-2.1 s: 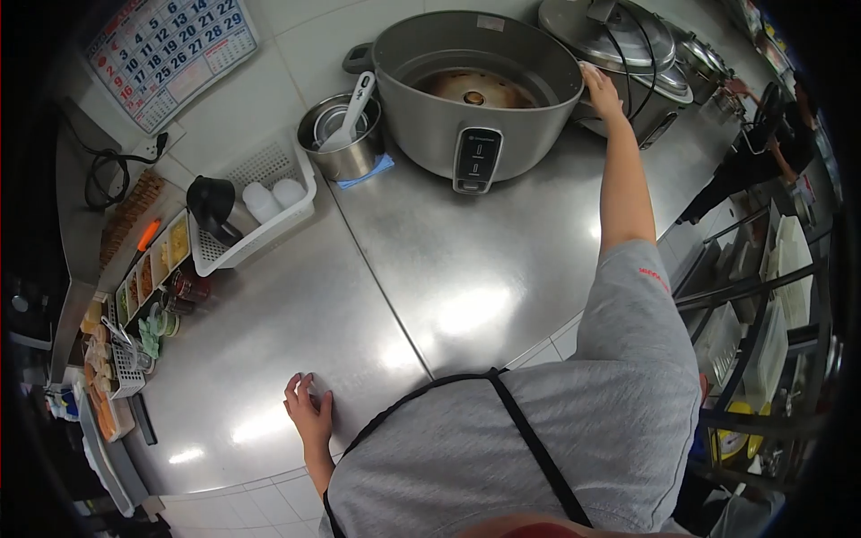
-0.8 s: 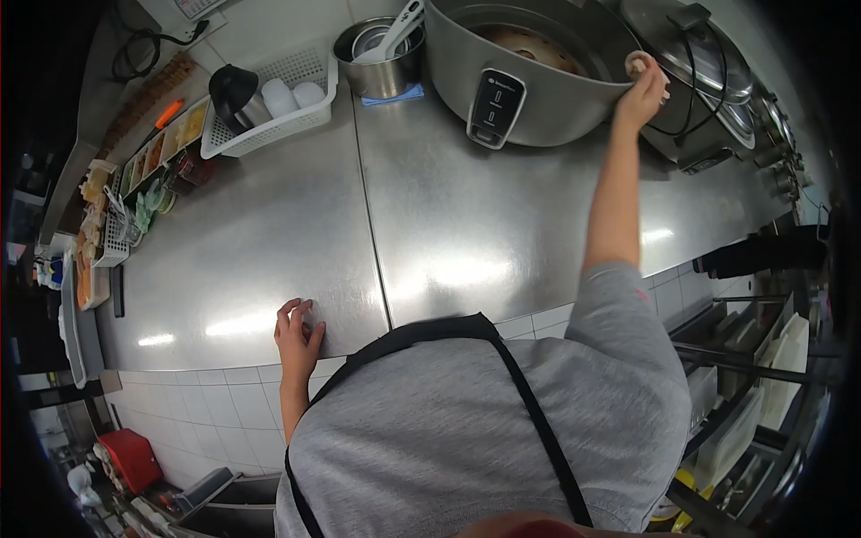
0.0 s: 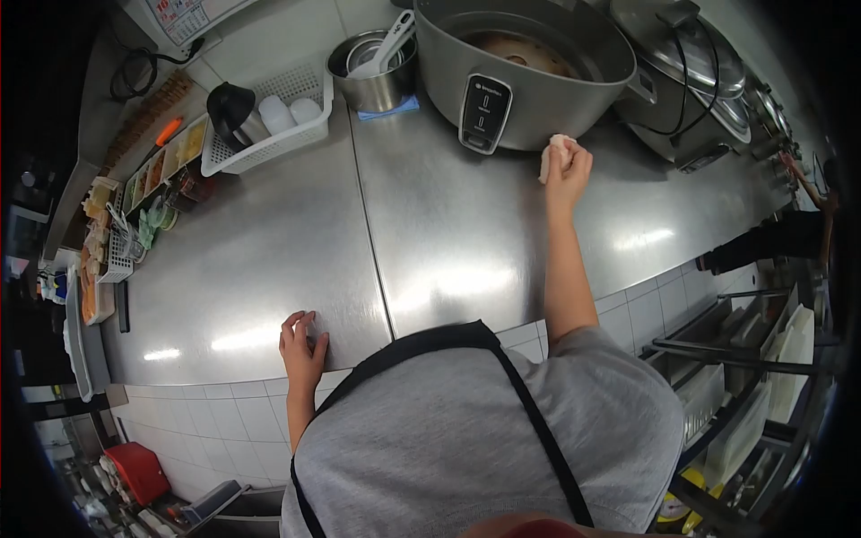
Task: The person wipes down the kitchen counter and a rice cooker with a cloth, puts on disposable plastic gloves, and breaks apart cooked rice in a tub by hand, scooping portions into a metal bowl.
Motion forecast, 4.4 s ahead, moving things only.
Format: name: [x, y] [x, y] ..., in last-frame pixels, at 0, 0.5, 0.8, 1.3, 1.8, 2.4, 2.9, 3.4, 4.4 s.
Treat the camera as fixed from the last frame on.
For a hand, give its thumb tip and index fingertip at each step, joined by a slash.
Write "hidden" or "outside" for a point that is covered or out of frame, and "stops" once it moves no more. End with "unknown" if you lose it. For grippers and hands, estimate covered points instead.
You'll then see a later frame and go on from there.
pale pink cloth: [556, 153] [529, 116] [517, 158] [528, 164] [301, 329] [202, 403] [136, 315] stops
left hand: [323, 336]/[311, 314] [326, 336]/[312, 314] [324, 336]/[313, 314] [289, 351]/[275, 335] [331, 447]/[324, 446] [316, 475]/[317, 475] [327, 487]/[333, 487] [180, 491]/[182, 490] [129, 465]/[130, 461]
right hand: [553, 148]/[563, 145] [531, 119]/[536, 107] [507, 157]/[507, 149] [523, 183]/[524, 169] [283, 354]/[273, 354] [181, 419]/[178, 430] [107, 361]/[101, 361] [161, 473]/[162, 470] [117, 430]/[117, 428]

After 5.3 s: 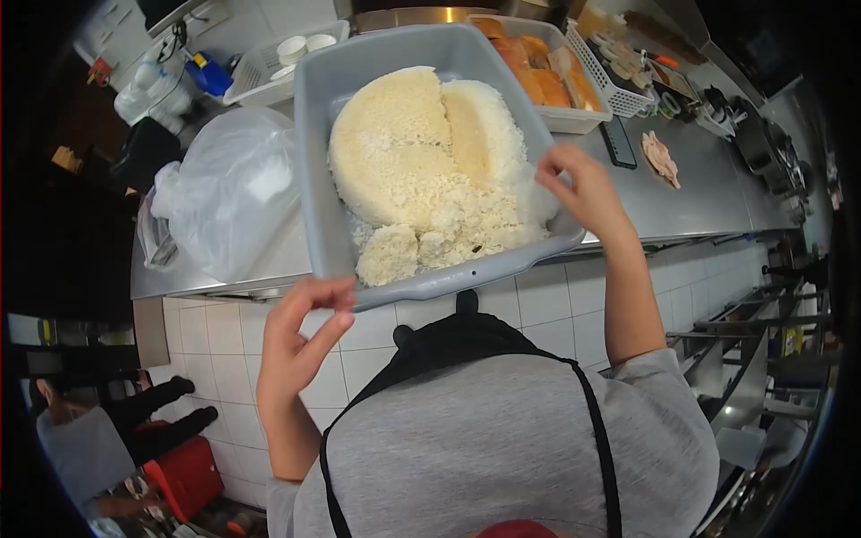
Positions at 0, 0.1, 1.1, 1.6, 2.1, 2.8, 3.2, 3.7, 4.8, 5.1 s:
left hand: [350, 318]/[347, 282] [416, 231]/[407, 186] [452, 95]/[426, 69] [425, 130]/[443, 97] [463, 146]/[503, 104] [449, 125]/[458, 67] [389, 90]/[361, 70] [352, 74]/[329, 68] [454, 172]/[440, 151] [482, 202]/[469, 200]
right hand: [542, 179]/[550, 171] [530, 145]/[538, 140] [489, 73]/[493, 72] [439, 122]/[437, 118] [448, 78]/[432, 85] [440, 86]/[412, 88] [455, 70]/[409, 85] [420, 119]/[415, 102] [421, 87]/[377, 106] [461, 64]/[423, 67]

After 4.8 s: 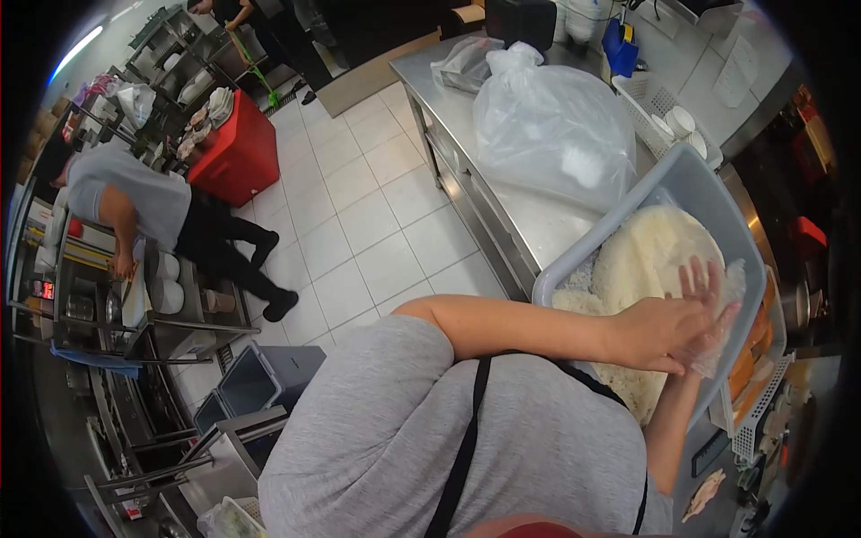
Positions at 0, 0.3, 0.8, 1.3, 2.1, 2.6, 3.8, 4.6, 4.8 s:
left hand: [688, 362]/[699, 343] [660, 384]/[657, 372] [667, 395]/[664, 387] [669, 411]/[665, 392] [713, 267]/[708, 266] [704, 243]/[701, 240] [717, 284]/[724, 276] [722, 239]/[721, 260] [727, 228]/[739, 266]
right hand: [731, 297]/[700, 258] [752, 315]/[737, 278] [767, 333]/[749, 289] [773, 376]/[765, 327] [772, 351]/[767, 312] [704, 305]/[727, 288] [711, 304]/[718, 298] [686, 299]/[694, 292] [692, 305]/[721, 276]

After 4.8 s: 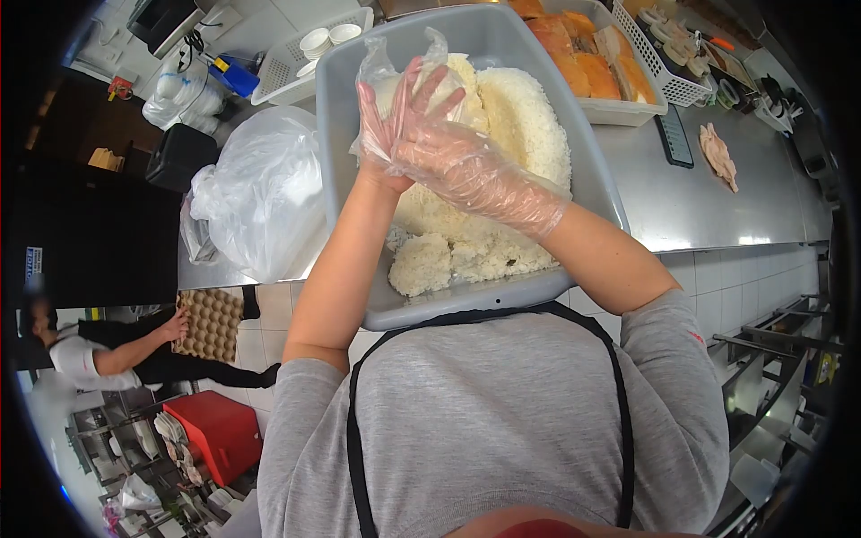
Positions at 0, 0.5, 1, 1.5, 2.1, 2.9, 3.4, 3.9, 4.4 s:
mass of cooked rice: [460, 208] [460, 208] [460, 208] [460, 208] [460, 208] [460, 208] [564, 189] [499, 172] [478, 186]
left hand: [351, 83]/[423, 61] [408, 78]/[459, 88] [404, 76]/[460, 101] [336, 82]/[431, 65] [330, 87]/[381, 69] [517, 267]/[541, 215] [523, 266]/[558, 213] [475, 289]/[510, 262] [427, 195]/[410, 132]
right hand: [420, 163]/[381, 124] [417, 181]/[414, 175] [415, 185]/[395, 170] [407, 197]/[395, 186] [399, 229]/[388, 215] [511, 77]/[510, 68] [511, 96]/[514, 92] [500, 102]/[504, 93] [512, 95]/[526, 72]

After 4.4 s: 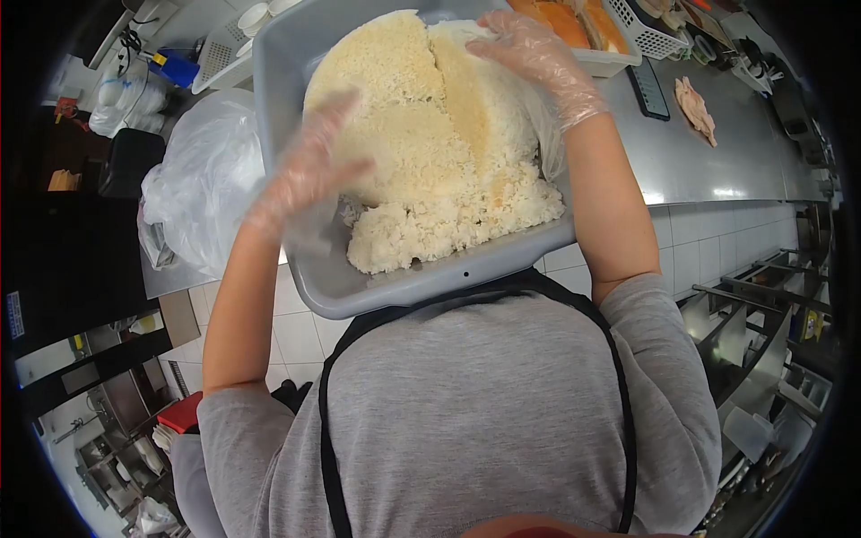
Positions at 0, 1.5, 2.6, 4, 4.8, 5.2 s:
mass of cooked rice: [430, 148] [412, 140] [419, 136] [425, 133] [419, 132] [417, 131]
left hand: [377, 163]/[353, 95] [357, 127]/[358, 130] [357, 115]/[289, 94] [399, 47]/[443, 52] [446, 95]/[434, 33] [442, 137]/[468, 89]
right hand: [469, 45]/[484, 20] [383, 42]/[410, 46] [399, 56]/[419, 36] [439, 51]/outside [491, 88]/[498, 71] [482, 183]/[484, 166]

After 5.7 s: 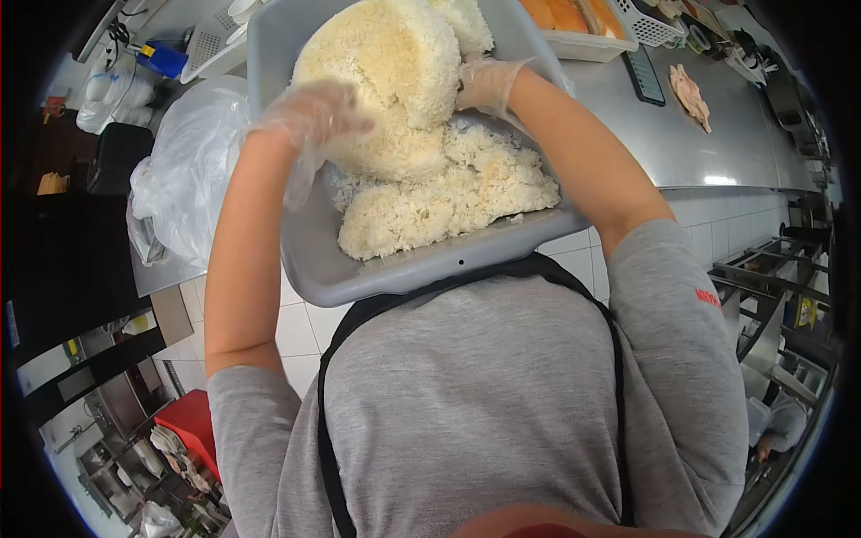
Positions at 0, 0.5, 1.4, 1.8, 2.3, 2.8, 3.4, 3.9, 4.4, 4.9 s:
mass of cooked rice: [417, 128] [405, 132] [406, 133] [408, 128] [409, 112] [389, 104] [408, 120] [404, 131] stops
left hand: [380, 127]/[355, 99] [388, 254]/[397, 188] [422, 219]/[475, 208] [452, 215]/[489, 208] [461, 182]/[476, 148] [445, 175]/[465, 135] [408, 191]/[427, 159] [415, 235]/[463, 230] [438, 230]/[457, 228] [368, 224]/[388, 208]
right hand: [471, 117]/[460, 96] [515, 205]/[482, 178] [522, 203]/[481, 142] [504, 175]/[483, 128] [498, 165]/[480, 123] [492, 164]/[481, 123] [497, 122]/[486, 102] [507, 195]/[498, 169] [470, 168]/[447, 152] [463, 138]/[463, 131]

